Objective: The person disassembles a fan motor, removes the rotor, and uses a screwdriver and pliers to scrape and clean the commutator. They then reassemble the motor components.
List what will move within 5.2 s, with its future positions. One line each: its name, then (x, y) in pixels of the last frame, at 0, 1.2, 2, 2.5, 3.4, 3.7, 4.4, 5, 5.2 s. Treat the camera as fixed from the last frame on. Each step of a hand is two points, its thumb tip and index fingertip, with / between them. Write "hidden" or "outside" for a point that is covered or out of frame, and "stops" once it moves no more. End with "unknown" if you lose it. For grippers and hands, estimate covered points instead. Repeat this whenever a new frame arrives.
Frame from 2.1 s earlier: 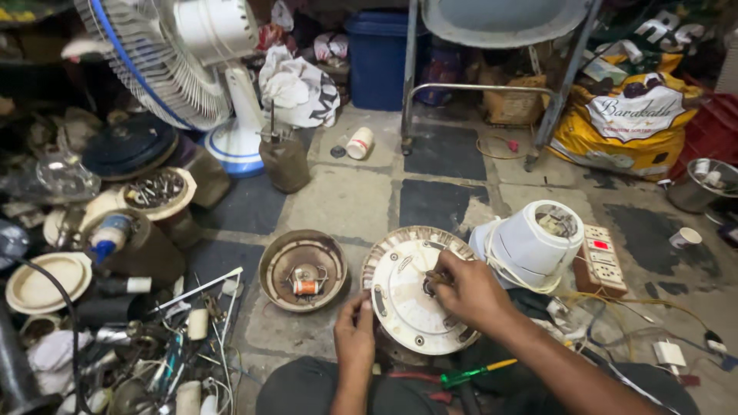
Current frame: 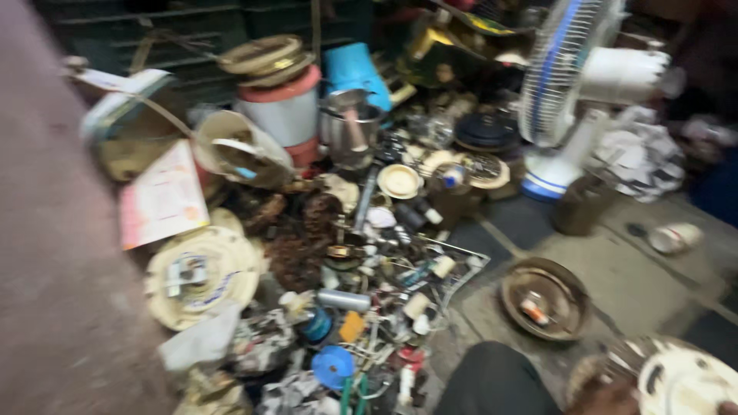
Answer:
fan motor with white cover and shaft: (686, 380) (495, 334) (692, 395) outside outside outside (725, 412) outside outside
left hand: (642, 378)/(629, 361) outside outside outside (686, 356)/(694, 320) (675, 173)/(667, 164) (721, 113)/outside outside outside
right hand: outside/(715, 350) (549, 356)/(537, 357) outside outside outside outside outside outside outside

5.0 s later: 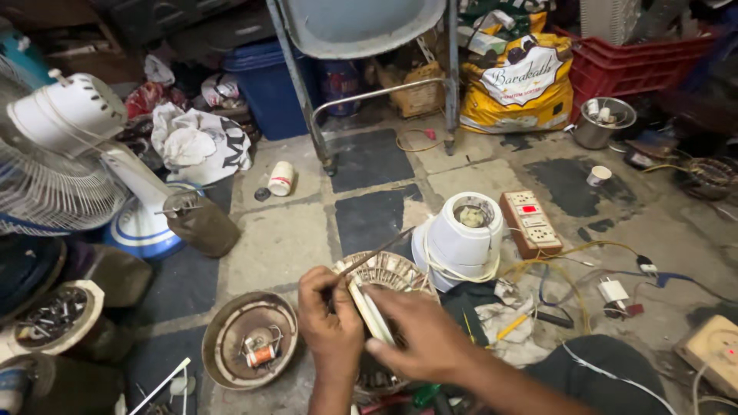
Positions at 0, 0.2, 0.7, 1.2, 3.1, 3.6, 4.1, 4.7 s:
fan motor with white cover and shaft: (371, 314) (373, 327) (404, 319) (399, 322) hidden (368, 303) (401, 324) (378, 322)
thin metal file: (375, 251) (367, 269) (447, 300) (506, 231) stops
narrow dark metal pipe piece: hidden hidden hidden hidden outside outside (608, 389) (439, 305)
left hand: (343, 287)/(335, 283) (342, 286)/(332, 278) (392, 281)/(358, 243) (383, 281)/(362, 250) unknown
right hand: (382, 335)/(375, 274) (399, 280)/(392, 258) (468, 343)/(465, 308) (498, 266)/(499, 268) outside outside unknown

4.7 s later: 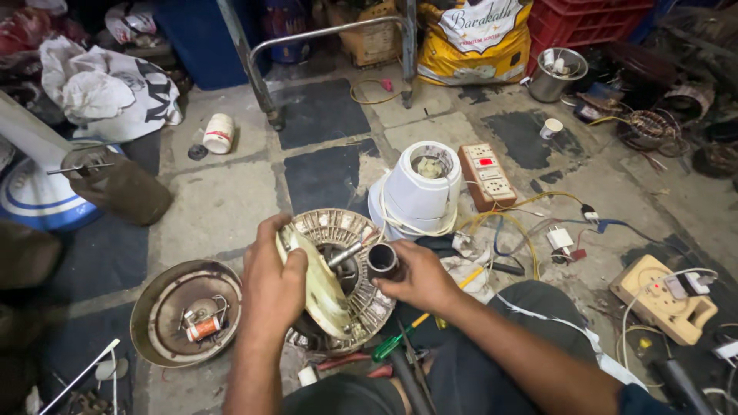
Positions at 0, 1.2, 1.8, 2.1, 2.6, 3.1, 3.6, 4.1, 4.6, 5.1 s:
fan motor with white cover and shaft: (317, 282) (339, 272) (368, 275) (342, 256) (308, 259) (344, 250) (342, 257) (341, 253) (310, 259) (291, 259)
narrow dark metal pipe piece: (384, 261) (390, 251) (385, 256) (401, 301) (462, 233) (413, 237) (392, 239) (404, 230) (405, 224) (398, 228)
left hand: (298, 248)/(284, 213) (316, 232)/(306, 202) (354, 212)/(336, 184) (336, 207)/(324, 182) (326, 205)/(317, 177) (331, 199)/(320, 175) (333, 201)/(320, 177) (328, 210)/(316, 182) (278, 230)/(269, 199) (255, 227)/(250, 198)
right hand: (375, 278)/(377, 247) (381, 267)/(391, 232) (375, 268)/(385, 244) (406, 290)/(399, 269) (449, 230)/(467, 209) (415, 258)/(418, 218) (388, 256)/(391, 217) (400, 247)/(408, 212) (398, 241)/(407, 207) (389, 247)/(397, 210)

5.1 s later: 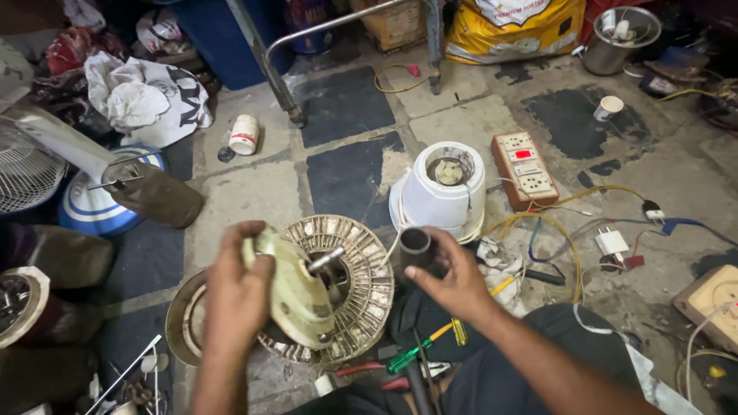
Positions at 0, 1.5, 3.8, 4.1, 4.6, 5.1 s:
fan motor with white cover and shaft: (300, 290) (332, 288) hidden (327, 282) (298, 299) (345, 298)
narrow dark metal pipe piece: (419, 251) (424, 232) (422, 288) (426, 267) (399, 268) (436, 283)
left hand: (263, 260)/(260, 228) (304, 243)/(304, 223) unknown
right hand: (409, 272)/(418, 231) (411, 246)/(428, 215) (407, 308)/(430, 295) (409, 291)/(429, 269) (383, 285)/(407, 257) (431, 296)/(449, 274)

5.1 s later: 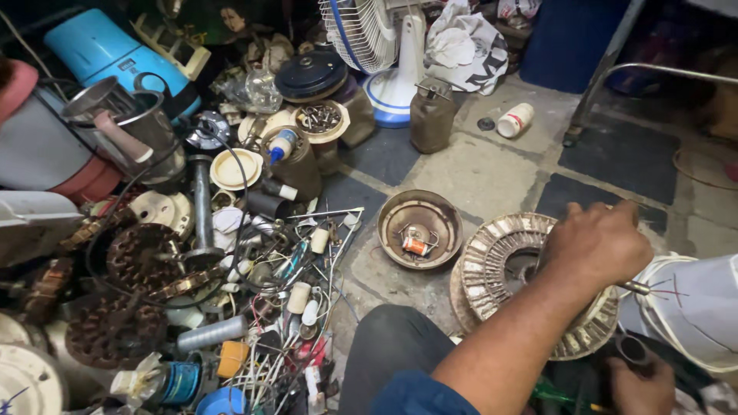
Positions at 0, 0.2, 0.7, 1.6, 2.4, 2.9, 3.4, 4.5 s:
fan motor with white cover and shaft: (594, 294) (598, 299) (558, 253) (593, 253) (617, 273) (590, 275) (598, 253) (602, 270)
narrow dark metal pipe piece: (634, 353) (653, 353) hidden hidden (694, 315) (694, 315) (694, 315) (643, 321)
wide black metal pipe piece: (266, 205) hidden hidden hidden (663, 257) (646, 267) (646, 276) (646, 276)
left hand: (632, 239)/(631, 217) (648, 243)/(641, 222) (575, 212)/(550, 173) (245, 187)/(239, 192) (638, 234)/(647, 238) (642, 244)/(639, 246) (597, 227)/(571, 203) (623, 232)/(597, 202)
right hand: (616, 359)/(654, 357) (628, 350)/(677, 334) (531, 264)/(608, 234) (575, 274)/(639, 246) (569, 289)/(647, 268) (546, 292)/(604, 260) (597, 303)/(644, 269) (636, 340)/(664, 321)

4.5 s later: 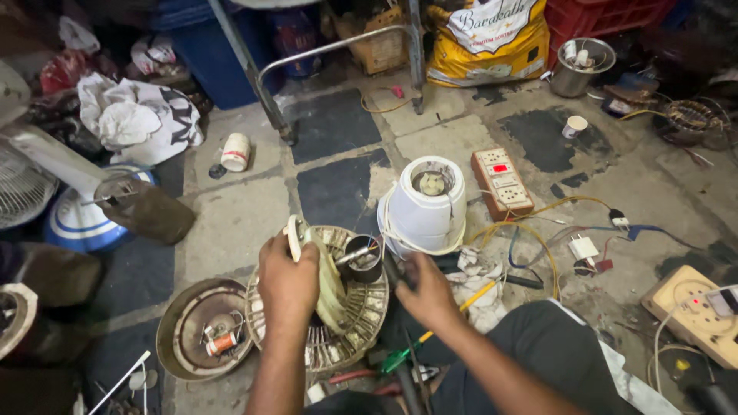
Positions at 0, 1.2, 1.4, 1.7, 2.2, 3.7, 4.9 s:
thin metal file: (450, 207) (362, 248) (358, 250) (352, 251) (350, 248) (370, 230) (335, 248)
left hand: (308, 244)/(283, 229) (298, 249)/(268, 216) (297, 248)/(268, 215) (297, 250)/(271, 217) (298, 251)/(274, 217) (292, 247)/(269, 215) (297, 251)/(270, 219)
right hand: (396, 294)/(402, 263) (394, 309)/(387, 271) (384, 296)/(372, 259) (383, 283)/(364, 253) (382, 275)/(358, 248) (402, 275)/(392, 246) (358, 263)/(333, 233)

